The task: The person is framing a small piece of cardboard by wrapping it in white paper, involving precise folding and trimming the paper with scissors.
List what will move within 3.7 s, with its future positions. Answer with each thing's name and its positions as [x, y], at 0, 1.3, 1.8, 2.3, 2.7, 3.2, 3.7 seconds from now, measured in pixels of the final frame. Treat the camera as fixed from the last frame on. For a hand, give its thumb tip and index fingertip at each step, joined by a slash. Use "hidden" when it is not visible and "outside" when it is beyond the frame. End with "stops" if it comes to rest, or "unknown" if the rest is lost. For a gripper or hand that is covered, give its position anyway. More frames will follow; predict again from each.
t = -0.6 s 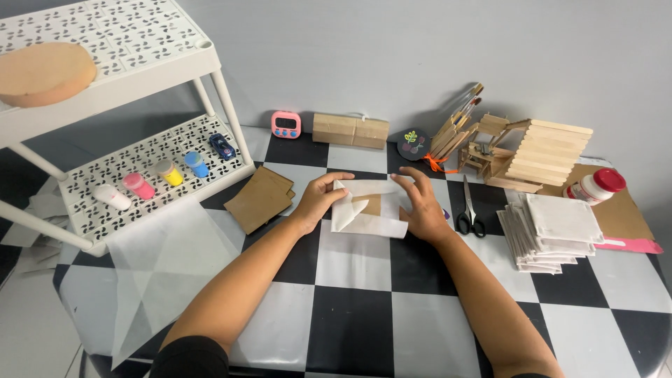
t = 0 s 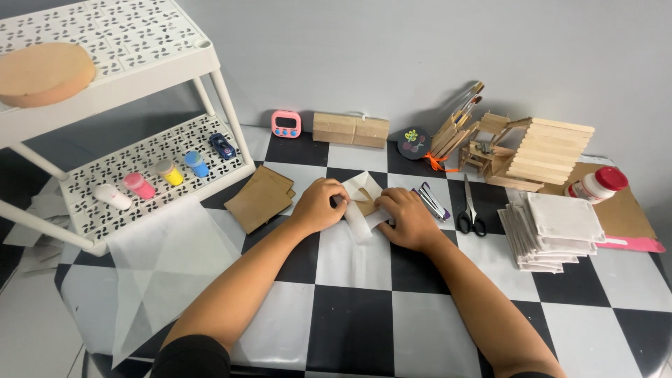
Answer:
left hand: [344, 202]/[347, 202] [341, 209]/[347, 208] [342, 208]/[350, 206] [334, 222]/[342, 212] [334, 223]/[344, 213] [347, 212]/[353, 207] [343, 205]/[351, 206]
right hand: [381, 223]/[377, 207] [395, 218]/[374, 206] [394, 218]/[373, 206] [393, 229]/[378, 209] [385, 213]/[384, 212] [382, 218]/[379, 214] [387, 210]/[377, 213]

